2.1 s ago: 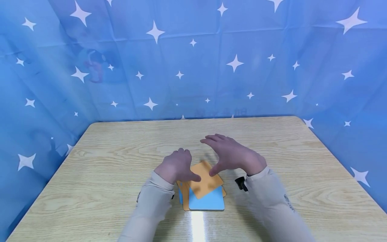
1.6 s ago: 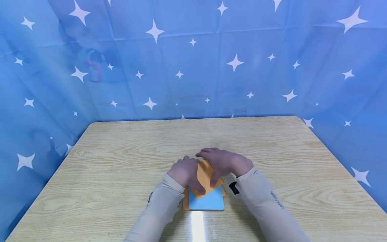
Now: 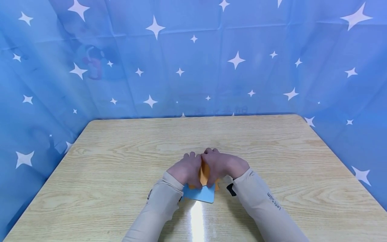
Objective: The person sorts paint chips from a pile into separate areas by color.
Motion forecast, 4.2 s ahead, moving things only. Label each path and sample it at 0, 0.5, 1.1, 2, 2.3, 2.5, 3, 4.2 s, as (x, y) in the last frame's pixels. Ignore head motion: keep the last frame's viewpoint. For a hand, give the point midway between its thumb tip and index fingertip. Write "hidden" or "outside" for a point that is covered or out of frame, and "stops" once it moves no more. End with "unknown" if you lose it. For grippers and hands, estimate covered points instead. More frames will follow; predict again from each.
orange paint chip: (203, 173) (201, 159) (211, 151) (258, 156) (260, 164) (261, 169) (258, 172) (253, 171)
left hand: (205, 174) (202, 160) (212, 150) (258, 155) (260, 163) (261, 168) (259, 172) (196, 165)
right hand: (209, 174) (205, 158) (215, 148) (259, 156) (260, 163) (261, 168) (257, 169) (210, 160)

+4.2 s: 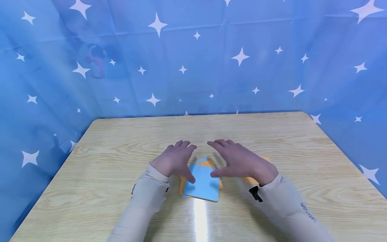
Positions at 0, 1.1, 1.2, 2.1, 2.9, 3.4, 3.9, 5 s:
blue paint chip: (202, 182) (202, 178) (202, 178) (203, 171) (166, 162) (145, 168) (142, 179) (147, 180)
left hand: (200, 164) (198, 178) (198, 178) (204, 169) (166, 162) (147, 169) (144, 180) (166, 171)
right hand: (214, 159) (206, 178) (206, 180) (208, 170) (174, 164) (154, 171) (151, 182) (185, 169)

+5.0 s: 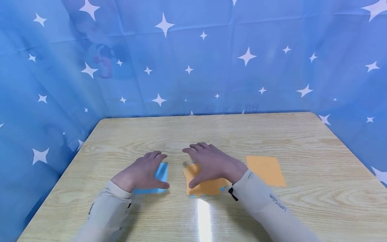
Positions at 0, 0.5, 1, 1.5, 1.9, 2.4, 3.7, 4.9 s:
orange paint chip: (207, 176) (207, 176) (210, 178) (211, 177) (212, 175) (220, 167) (266, 168) (261, 172)
left hand: (172, 170) (196, 164) (209, 176) (210, 180) (209, 176) (218, 165) (260, 175) (255, 174)
right hand: (190, 168) (212, 169) (214, 174) (215, 175) (216, 173) (226, 166) (270, 169) (267, 170)

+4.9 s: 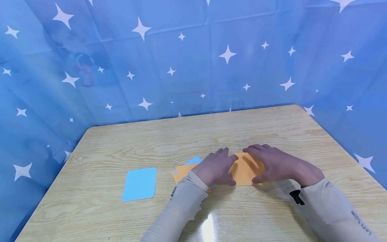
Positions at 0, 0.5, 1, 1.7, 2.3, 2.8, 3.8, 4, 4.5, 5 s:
orange paint chip: (192, 179) (192, 179) (192, 179) (192, 182) (190, 174) (185, 158) (235, 155) (247, 156) (267, 164) (264, 173)
left hand: (241, 171) (204, 160) (189, 175) (190, 187) (191, 177) (186, 161) (234, 159) (246, 160) (267, 169) (263, 179)
right hand: (252, 166) (231, 154) (209, 162) (200, 181) (200, 172) (199, 158) (245, 156) (257, 157) (275, 166) (271, 177)

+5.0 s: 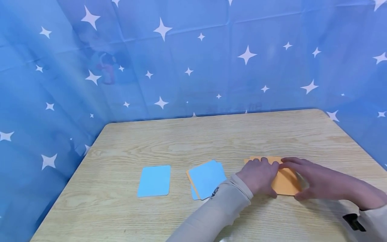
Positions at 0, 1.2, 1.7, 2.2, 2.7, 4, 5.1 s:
blue paint chip: (207, 179) (207, 179) (207, 179) (207, 179) (209, 180) (204, 171) (153, 168)
left hand: (282, 185) (243, 163) (205, 158) (209, 177) (211, 181) (207, 171) (158, 171)
right hand: (290, 183) (252, 163) (232, 155) (218, 173) (217, 178) (210, 169) (163, 167)

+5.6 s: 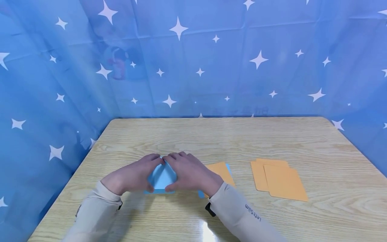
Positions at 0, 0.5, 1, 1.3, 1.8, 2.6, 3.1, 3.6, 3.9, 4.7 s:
orange paint chip: (218, 179) (218, 179) (218, 179) (218, 179) (218, 179) (219, 180) (220, 180) (220, 175) (220, 170) (235, 161)
left hand: (164, 179) (165, 182) (168, 184) (180, 177) (200, 172) (217, 181) (219, 183) (220, 177) (220, 172) (234, 160)
right hand: (168, 174) (170, 179) (171, 181) (179, 175) (218, 168) (227, 180) (226, 180) (227, 175) (227, 170) (242, 160)

